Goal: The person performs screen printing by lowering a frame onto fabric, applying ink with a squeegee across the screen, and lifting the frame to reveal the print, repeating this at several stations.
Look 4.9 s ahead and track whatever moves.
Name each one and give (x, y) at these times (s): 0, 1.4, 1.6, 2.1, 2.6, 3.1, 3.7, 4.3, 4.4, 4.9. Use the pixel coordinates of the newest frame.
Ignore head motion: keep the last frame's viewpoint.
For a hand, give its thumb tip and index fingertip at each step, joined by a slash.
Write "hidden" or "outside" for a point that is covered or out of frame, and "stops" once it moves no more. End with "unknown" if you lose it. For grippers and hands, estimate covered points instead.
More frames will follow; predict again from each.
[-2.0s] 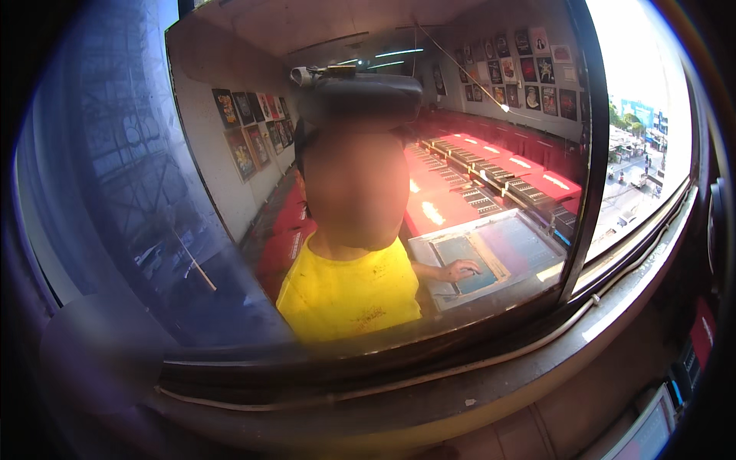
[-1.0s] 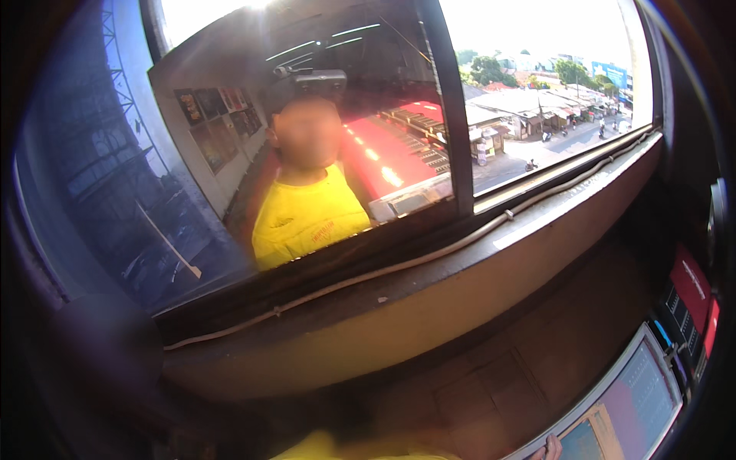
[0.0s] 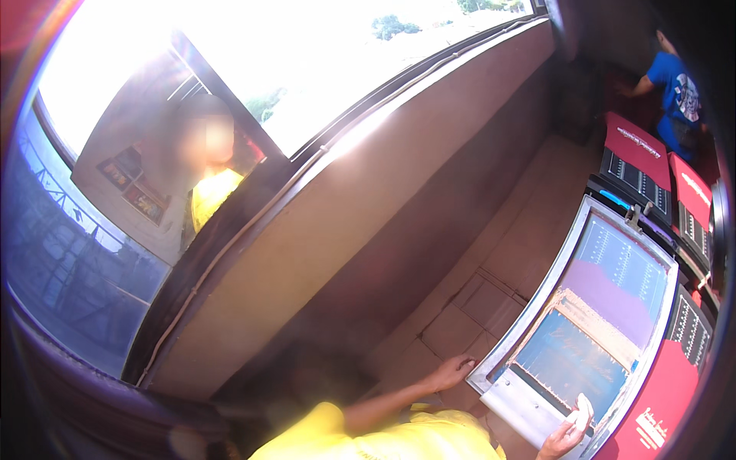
aluminum screen printing frame: (592, 319) (594, 330) (584, 314) (591, 305) (588, 322) (589, 331) (591, 330) (602, 325) stops
left hand: (472, 364)/(473, 360) (497, 343)/(500, 339) (500, 340)/(502, 338) (497, 337)/(500, 338) (494, 341)/(494, 337) (495, 339)/(495, 334) (493, 339)/(492, 335) (486, 339)/(487, 334) stops
right hand: (578, 410)/(583, 397) (616, 404)/(618, 397) (612, 376)/(614, 368) (607, 362)/(609, 354) (613, 417)/(615, 410) (614, 423)/(616, 416) (612, 425)/(614, 418) (607, 428)/(608, 425) (606, 429)/(607, 426) (605, 426)/(613, 421)

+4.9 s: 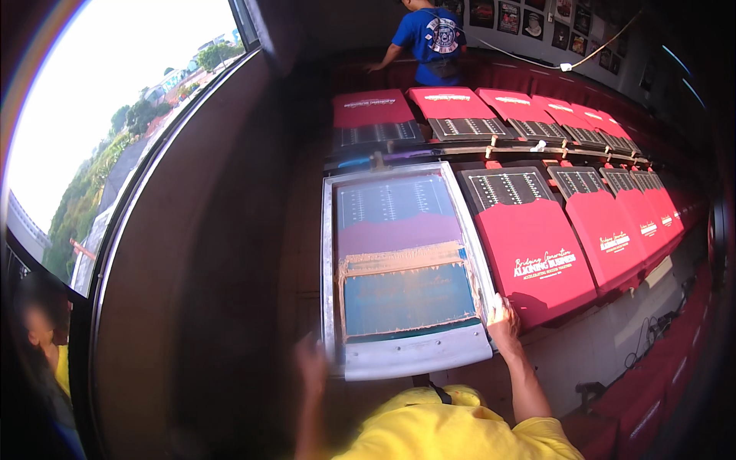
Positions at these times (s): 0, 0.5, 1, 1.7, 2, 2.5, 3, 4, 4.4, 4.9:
metal-handled squeegee: (416, 353) (416, 353) (419, 343) (407, 274) (409, 274) (403, 256) (416, 335) (412, 330) (412, 327) (401, 272)
left hand: (316, 340)/(314, 337) (406, 387)/(405, 389) (411, 370)/(424, 377) (413, 371)/(420, 384) (414, 373)/(419, 385) (411, 371)/(417, 382) (410, 373)/(419, 384) (352, 341)/(358, 332) (353, 340)/(359, 328) (344, 287)/(351, 278)
right hand: (492, 307)/(495, 298) (446, 369)/(428, 346) (443, 346)/(435, 336) (429, 284)/(423, 273) (431, 285)/(424, 270) (424, 264)/(426, 255) (442, 342)/(437, 331) (469, 328)/(467, 322) (459, 330)/(460, 320) (453, 273)/(451, 268)

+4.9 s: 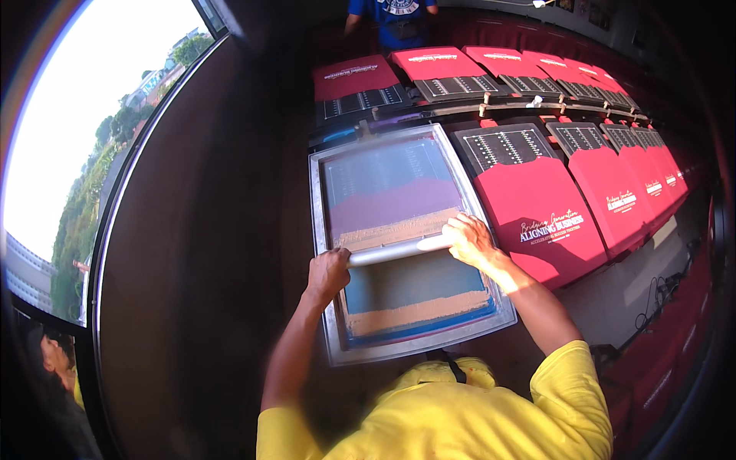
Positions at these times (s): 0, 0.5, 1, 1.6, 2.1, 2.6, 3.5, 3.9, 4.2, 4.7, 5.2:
aluminum screen printing frame: (400, 230) (400, 230) (400, 230) (405, 234) (414, 226) (538, 227) outside outside stops
metal-handled squeegee: (399, 250) (412, 326) (406, 330) outside stops
left hand: (341, 270)/(347, 259) (361, 355)/(365, 337) (367, 361)/(362, 338) (310, 322)/(313, 328) (319, 313)/(311, 307) (408, 256)/(405, 247) (605, 402)/(600, 401) outside/(542, 458) outside stops
right hand: (455, 243)/(453, 238) (463, 336)/(466, 319) (469, 320)/(480, 298) (486, 281)/(490, 271) (501, 276)/(500, 272) (571, 333)/(573, 325) outside outside outside outside outside

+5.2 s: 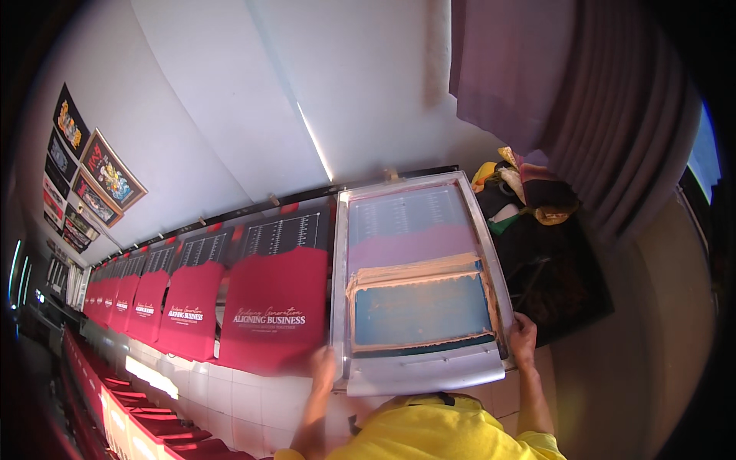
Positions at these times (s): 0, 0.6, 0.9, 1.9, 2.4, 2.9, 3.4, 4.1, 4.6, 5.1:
metal-handled squeegee: (425, 370) (425, 370) (425, 370) (422, 295) (420, 294) (421, 272) (429, 331) (427, 352) (425, 367) (417, 302)
left hand: (330, 347)/(335, 348) (332, 348)/(331, 347) (331, 355)/(326, 351) (417, 388)/(420, 400) (415, 389)/(417, 400) (416, 387)/(422, 398) (417, 388)/(420, 399) (367, 368)/(370, 357) (361, 373)/(368, 362) (359, 309)/(363, 303)
right hand: (515, 322)/(512, 315) (514, 322)/(513, 317) (491, 344)/(495, 326) (444, 302)/(440, 294) (441, 296)/(438, 292) (438, 279)/(436, 269) (453, 338)/(452, 325) (484, 345)/(479, 337) (486, 366)/(483, 358) (475, 296)/(472, 292)

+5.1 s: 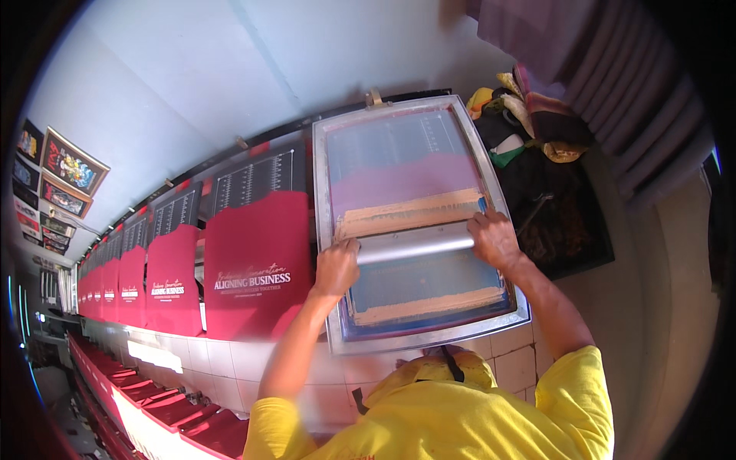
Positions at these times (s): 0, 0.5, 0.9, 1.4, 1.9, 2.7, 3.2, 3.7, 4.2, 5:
aluminum screen printing frame: (411, 212) (411, 212) (411, 212) (412, 213) (400, 213) (263, 246) stops
metal-handled squeegee: (414, 244) (428, 298) (431, 318) (263, 342) (263, 342) (263, 342) (263, 342) (263, 342) (258, 340) (266, 336)
left hand: (349, 258)/(354, 250) (357, 315)/(361, 304) (370, 346)/(374, 322) (335, 305)/(326, 298) (315, 308)/(313, 303) (208, 312)/(215, 313) (210, 308)/(216, 312) (211, 308)/(216, 309) (221, 359)/(219, 340) (225, 336)/(227, 326)
right hand: (480, 237)/(477, 233) (495, 299)/(492, 289) (481, 332)/(487, 305) (522, 260)/(521, 259) (525, 268)/(523, 280) (370, 297)/(375, 300) (359, 294)/(365, 295) (350, 296)/(356, 298) (310, 362)/(299, 339) (313, 342)/(305, 329)

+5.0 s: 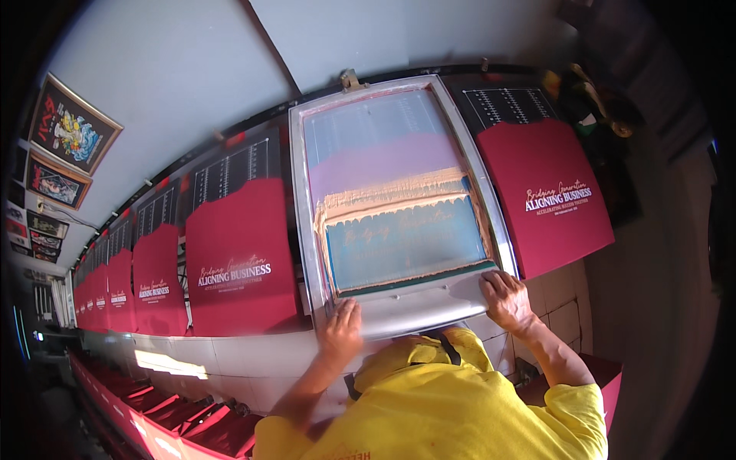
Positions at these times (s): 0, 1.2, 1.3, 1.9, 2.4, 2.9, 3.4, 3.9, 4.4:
aluminum screen printing frame: (392, 195) (392, 195) (392, 195) (394, 195) (378, 204) (378, 207) (377, 205) (372, 207) (383, 220)
metal-handled squeegee: (421, 305) (410, 306) (410, 306) (410, 316) stops
left hand: (349, 320)/(355, 306) (352, 338)/(353, 314) (355, 340)/(354, 315) (299, 298)/(303, 296) (294, 304)/(298, 303) (309, 308)/(311, 309) (308, 302)/(313, 307) (308, 306)/(310, 310) (355, 353)/(360, 347)
right hand: (490, 294)/(486, 280) (465, 320)/(473, 287) (461, 323)/(473, 286) (504, 243)/(503, 239) (510, 254)/(508, 247) (496, 235)/(493, 228) (496, 233)/(494, 225) (490, 238)/(486, 230) (445, 322)/(438, 292)

